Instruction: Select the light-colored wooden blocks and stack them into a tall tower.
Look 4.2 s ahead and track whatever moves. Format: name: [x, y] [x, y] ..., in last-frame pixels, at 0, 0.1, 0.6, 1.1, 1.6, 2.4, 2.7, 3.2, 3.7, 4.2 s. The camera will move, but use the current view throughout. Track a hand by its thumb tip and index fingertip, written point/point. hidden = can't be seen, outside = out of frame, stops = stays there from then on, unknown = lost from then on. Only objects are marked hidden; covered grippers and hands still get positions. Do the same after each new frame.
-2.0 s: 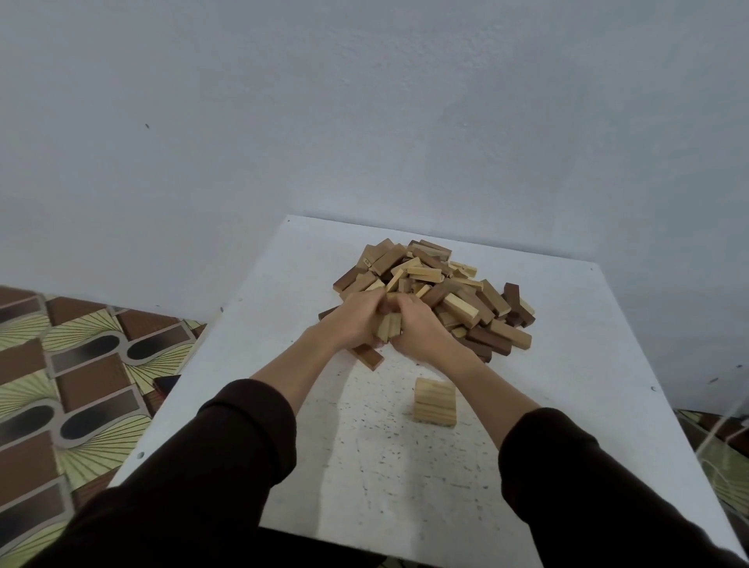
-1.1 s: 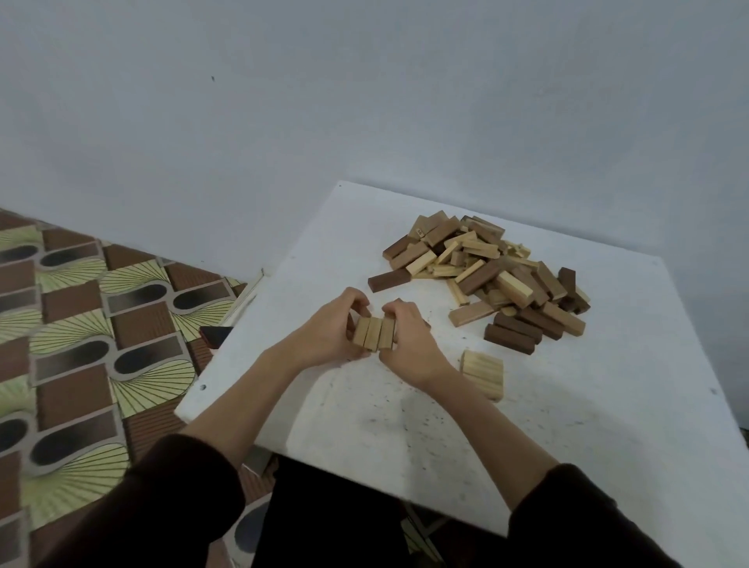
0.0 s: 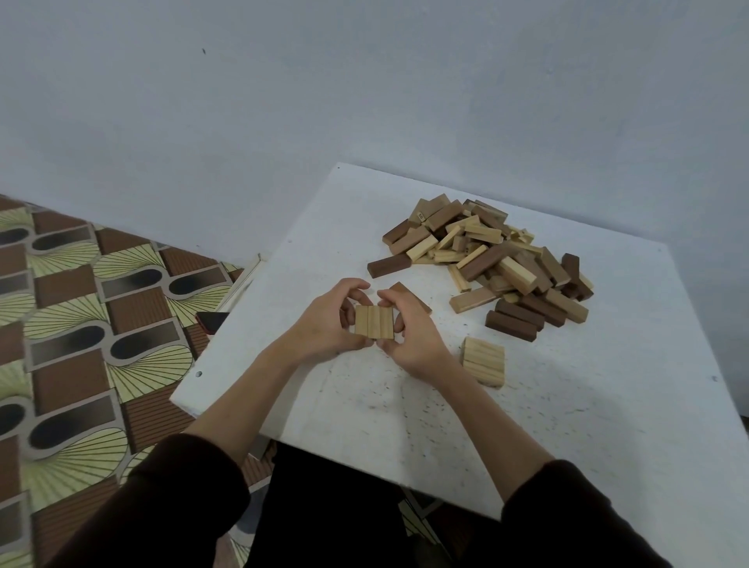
row of three light wooden blocks: [374, 322] [374, 322] [405, 311] [491, 352] [485, 356] stops
left hand: [371, 343]/[371, 289] [371, 343]/[371, 290] [404, 333]/[406, 276] [501, 374]/[503, 307] [491, 386]/[488, 311] [490, 383]/[482, 305] [490, 383]/[479, 303] [488, 383]/[477, 303] stops
right hand: [375, 337]/[379, 290] [373, 337]/[379, 289] [408, 327]/[411, 272] [485, 370]/[496, 313] [482, 383]/[503, 321] [485, 381]/[509, 324] [484, 380]/[508, 324] [483, 380]/[510, 322] [481, 379]/[504, 321] [480, 381]/[500, 320]

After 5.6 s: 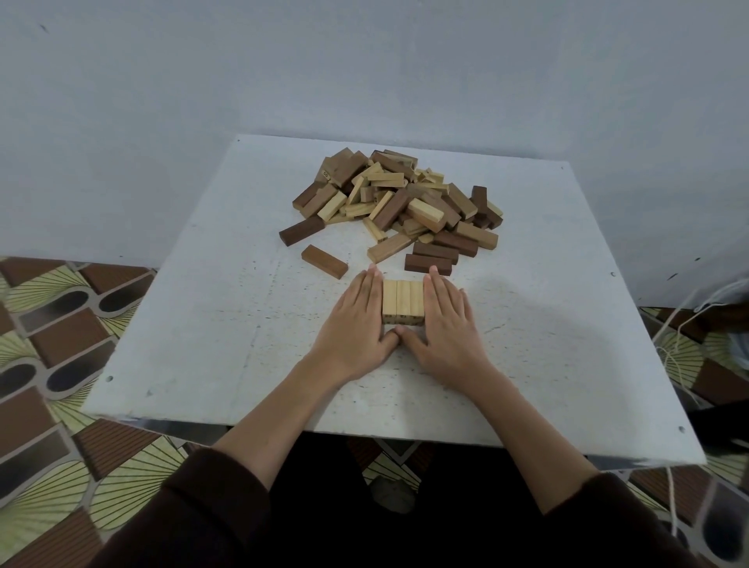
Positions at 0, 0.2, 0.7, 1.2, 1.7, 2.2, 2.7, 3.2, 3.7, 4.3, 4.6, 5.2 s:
row of three light wooden blocks: hidden hidden hidden hidden hidden [345, 226] [321, 246] [293, 288] [295, 286] [303, 285] [301, 284] [296, 281]
medium-brown wooden block: [325, 261] [325, 261] [325, 261] [325, 261] [325, 261] [325, 261] [325, 261] [303, 254] [318, 242] stops
left hand: [403, 322]/[376, 264] [390, 340]/[377, 267] [358, 238]/[363, 240] [371, 232]/[365, 222] [363, 224]/[342, 212] [341, 211]/[335, 219] [306, 233]/[307, 240] [282, 276]/[282, 266] [272, 269]/[296, 263] [277, 296]/[293, 279] [295, 302]/[293, 280] [295, 294]/[282, 251]
right hand: [393, 322]/[429, 269] [407, 315]/[427, 271] [427, 217]/[422, 210] [426, 199]/[418, 192] [378, 198]/[387, 192] [354, 234]/[365, 229] [346, 239]/[358, 245] [305, 281]/[319, 289] [325, 273]/[321, 258] [327, 268]/[308, 258] [331, 281]/[297, 249] [333, 288]/[316, 263]

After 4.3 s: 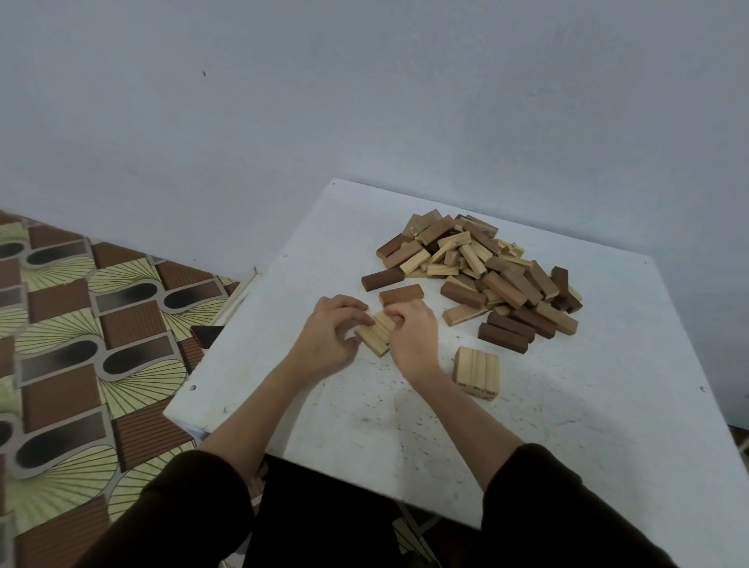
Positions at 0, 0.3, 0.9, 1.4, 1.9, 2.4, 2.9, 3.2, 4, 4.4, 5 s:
row of three light wooden blocks: [377, 333] [377, 333] [372, 328] [373, 328] [372, 329] [372, 329] [373, 329] [373, 324] [485, 358] [482, 362] [480, 364]
left hand: [352, 339]/[370, 326] [370, 349]/[370, 326] [371, 342]/[365, 297] [372, 342]/[367, 297] [369, 343]/[367, 295] [369, 344]/[368, 296] [372, 345]/[367, 296] [382, 342]/[368, 290] [491, 379]/[491, 311] [488, 386]/[483, 313] [476, 387]/[482, 312]
right hand: [402, 321]/[385, 307] [405, 335]/[378, 297] [405, 342]/[393, 314] [402, 337]/[393, 316] [402, 336]/[392, 317] [401, 336]/[390, 319] [404, 327]/[395, 315] [395, 328]/[390, 297] [484, 386]/[491, 328] [474, 388]/[489, 328] [471, 388]/[485, 329]

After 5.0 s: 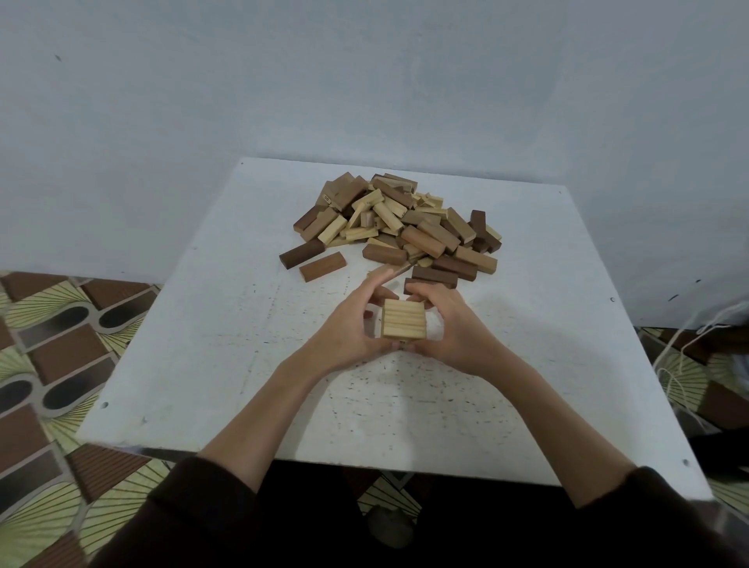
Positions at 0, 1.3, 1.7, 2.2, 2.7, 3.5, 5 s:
left hand: [402, 341]/[395, 267] [401, 346]/[378, 284] [401, 344]/[378, 284] [400, 346]/[376, 285] [403, 347]/[377, 285] [391, 362]/[377, 290] [351, 190]/[358, 187]
right hand: [398, 343]/[405, 284] [396, 347]/[426, 291] [395, 346]/[426, 291] [396, 346]/[426, 293] [403, 340]/[427, 294] [417, 327]/[431, 292] [406, 188]/[404, 192]

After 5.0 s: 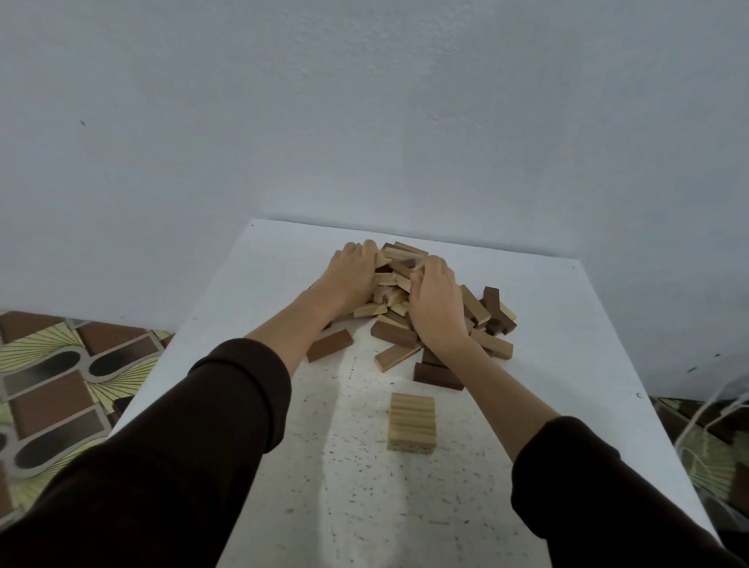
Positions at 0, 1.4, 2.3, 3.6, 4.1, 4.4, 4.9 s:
row of three light wooden blocks: hidden [292, 394] [294, 391] [294, 400] [387, 388] [414, 410] [414, 413]
left hand: [362, 267]/[369, 263] [275, 369]/[279, 373] [301, 415]/[286, 354] [298, 424]/[293, 357] [393, 414]/[387, 333] [418, 434]/[414, 349] [411, 444]/[407, 355]
right hand: [419, 270]/[417, 272] [312, 373]/[305, 373] [313, 396]/[307, 352] [294, 415]/[295, 353] [387, 409]/[381, 338] [411, 428]/[414, 356] [411, 440]/[419, 360]

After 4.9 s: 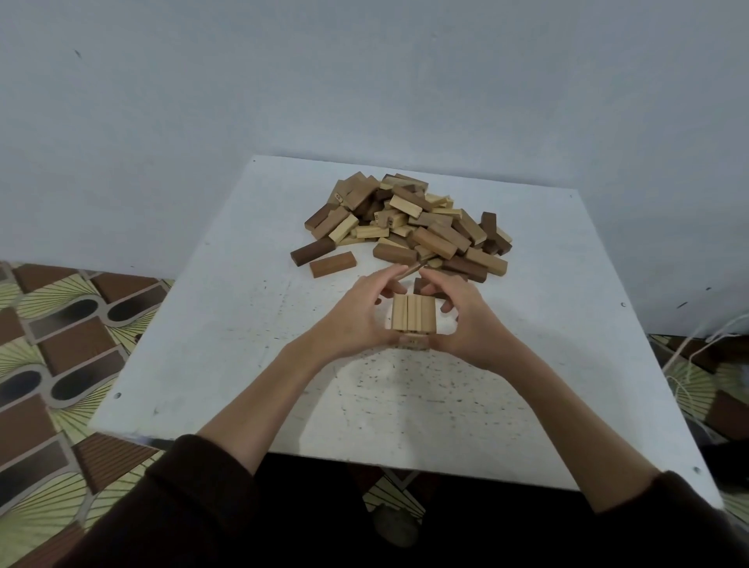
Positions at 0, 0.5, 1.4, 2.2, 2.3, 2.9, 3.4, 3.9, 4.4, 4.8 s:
left hand: [411, 340]/[407, 265] [414, 340]/[411, 266] [414, 337]/[412, 267] [410, 351]/[386, 278] [409, 351]/[388, 280] [409, 349]/[390, 283] [420, 350]/[391, 274] [417, 339]/[402, 266] stops
right hand: [411, 338]/[418, 269] [407, 341]/[416, 270] [400, 338]/[414, 274] [403, 346]/[438, 287] [401, 347]/[436, 287] [397, 348]/[433, 285] [406, 351]/[437, 278] [407, 341]/[425, 269] [404, 340]/[421, 270] [409, 349]/[420, 276]

